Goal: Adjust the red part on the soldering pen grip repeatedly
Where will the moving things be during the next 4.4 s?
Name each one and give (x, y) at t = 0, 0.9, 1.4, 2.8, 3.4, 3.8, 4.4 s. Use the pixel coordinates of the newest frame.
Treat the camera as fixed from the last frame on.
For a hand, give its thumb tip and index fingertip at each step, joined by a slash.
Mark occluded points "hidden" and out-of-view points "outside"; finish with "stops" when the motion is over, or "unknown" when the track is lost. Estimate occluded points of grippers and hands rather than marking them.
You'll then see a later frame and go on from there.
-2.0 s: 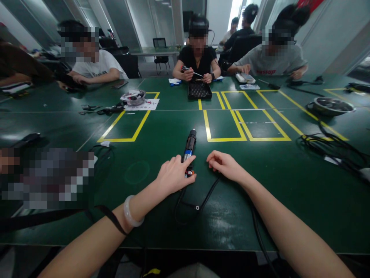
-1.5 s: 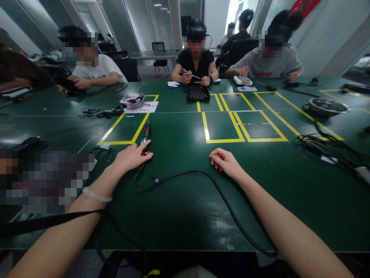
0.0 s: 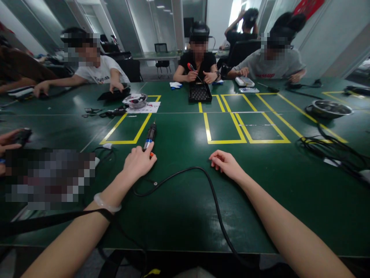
black and blue corded soldering pen with red part: (149, 144) (195, 156) (196, 156) (196, 157) (192, 157) (159, 147) (131, 136)
left hand: (156, 154)/(152, 142) (203, 176)/(201, 159) (206, 181)/(202, 158) (208, 180)/(203, 159) (198, 175)/(198, 159) (165, 161)/(164, 148) (142, 146)/(134, 136)
right hand: (212, 159)/(210, 160) (199, 174)/(199, 172) (203, 169)/(206, 171) (206, 176)/(205, 173) (209, 168)/(207, 166) (212, 161)/(211, 161) (211, 162)/(210, 163)

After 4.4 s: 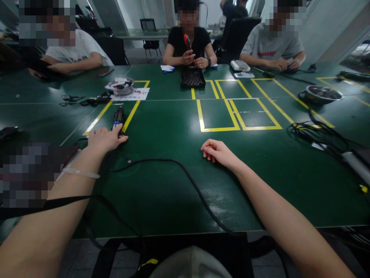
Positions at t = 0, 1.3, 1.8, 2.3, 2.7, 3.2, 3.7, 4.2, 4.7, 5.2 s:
black and blue corded soldering pen with red part: (117, 126) (183, 146) (190, 147) stops
left hand: (129, 136)/(121, 125) (193, 160)/(191, 150) (201, 165)/(196, 149) (201, 171)/(196, 148) (193, 171)/(192, 150) stops
right hand: (203, 150)/(203, 151) (201, 151)/(200, 153) (199, 152)/(200, 153) (197, 166)/(196, 160) (197, 166)/(196, 164) (199, 163)/(201, 163) (199, 159)/(202, 160) (200, 165)/(201, 165) stops

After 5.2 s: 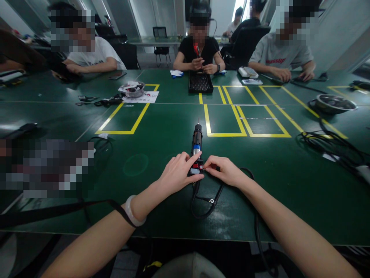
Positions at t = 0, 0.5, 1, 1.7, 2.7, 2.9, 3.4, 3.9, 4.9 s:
black and blue corded soldering pen with red part: (197, 150) (196, 150) (180, 143) (136, 129) (156, 138) (172, 143) (195, 151) stops
left hand: (201, 176)/(200, 153) (208, 169)/(203, 151) (186, 161)/(186, 144) (142, 138)/(137, 127) (162, 146)/(160, 136) (177, 155)/(177, 143) (201, 170)/(201, 154) (205, 176)/(202, 154) (204, 176)/(202, 154)
right hand: (207, 170)/(205, 171) (211, 169)/(205, 167) (220, 155)/(217, 153) (216, 158)/(213, 156) (215, 157)/(211, 157) (215, 156)/(211, 155) (205, 172)/(200, 166) (205, 164)/(207, 167) (205, 171)/(205, 169)

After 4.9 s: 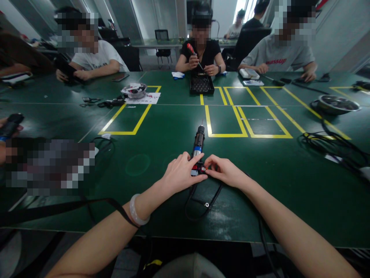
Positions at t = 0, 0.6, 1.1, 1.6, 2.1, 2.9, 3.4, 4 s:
black and blue corded soldering pen with red part: (197, 152) (197, 152) (197, 151) (166, 139) (131, 127) (137, 128) (185, 143) (204, 148)
left hand: (205, 176)/(202, 154) (205, 176)/(203, 155) (203, 172)/(203, 153) (171, 155)/(170, 139) (139, 137)/(134, 126) (143, 135)/(139, 128) (193, 159)/(191, 144) (215, 170)/(212, 150)
right hand: (206, 171)/(206, 169) (207, 172)/(203, 167) (212, 167)/(207, 162) (218, 157)/(215, 154) (217, 158)/(214, 155) (217, 158)/(213, 156) (216, 158)/(212, 156) (212, 166)/(211, 164)

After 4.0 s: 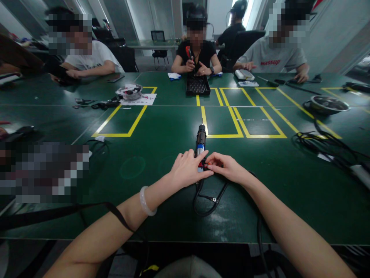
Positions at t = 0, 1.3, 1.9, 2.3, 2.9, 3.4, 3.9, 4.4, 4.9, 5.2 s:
black and blue corded soldering pen with red part: (200, 150) (201, 150) (200, 149) (199, 149) (154, 138) (125, 129) (125, 130) (156, 140) (193, 146) (200, 149)
left hand: (211, 172)/(208, 151) (211, 175)/(206, 153) (212, 172)/(207, 153) (209, 168)/(206, 152) (160, 151)/(158, 137) (132, 140)/(128, 128) (136, 141)/(128, 128) (163, 150)/(162, 141) (202, 161)/(199, 151) (209, 166)/(205, 158)
right hand: (208, 167)/(207, 165) (208, 169)/(210, 165) (212, 169)/(209, 163) (212, 168)/(208, 161) (215, 157)/(212, 158) (215, 157)/(212, 158) (214, 157)/(212, 158) (215, 155)/(212, 155) (209, 162)/(206, 158) (205, 166)/(206, 163)

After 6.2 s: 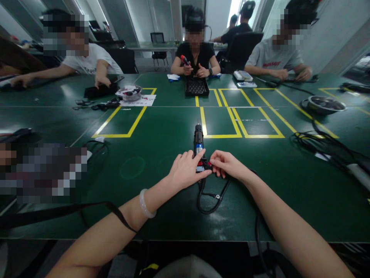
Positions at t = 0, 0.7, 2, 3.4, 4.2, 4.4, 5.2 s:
black and blue corded soldering pen with red part: (199, 150) (199, 149) (189, 147) (120, 133) (174, 146) (188, 149) (198, 150)
left hand: (210, 171)/(205, 150) (210, 171)/(205, 151) (193, 166)/(194, 151) (133, 144)/(124, 132) (182, 159)/(181, 148) (198, 163)/(195, 151) (208, 174)/(205, 152)
right hand: (208, 161)/(211, 162) (208, 166)/(210, 164) (213, 163)/(207, 158) (212, 160)/(207, 159) (211, 160)/(207, 158) (206, 166)/(201, 161) (206, 161)/(209, 165)

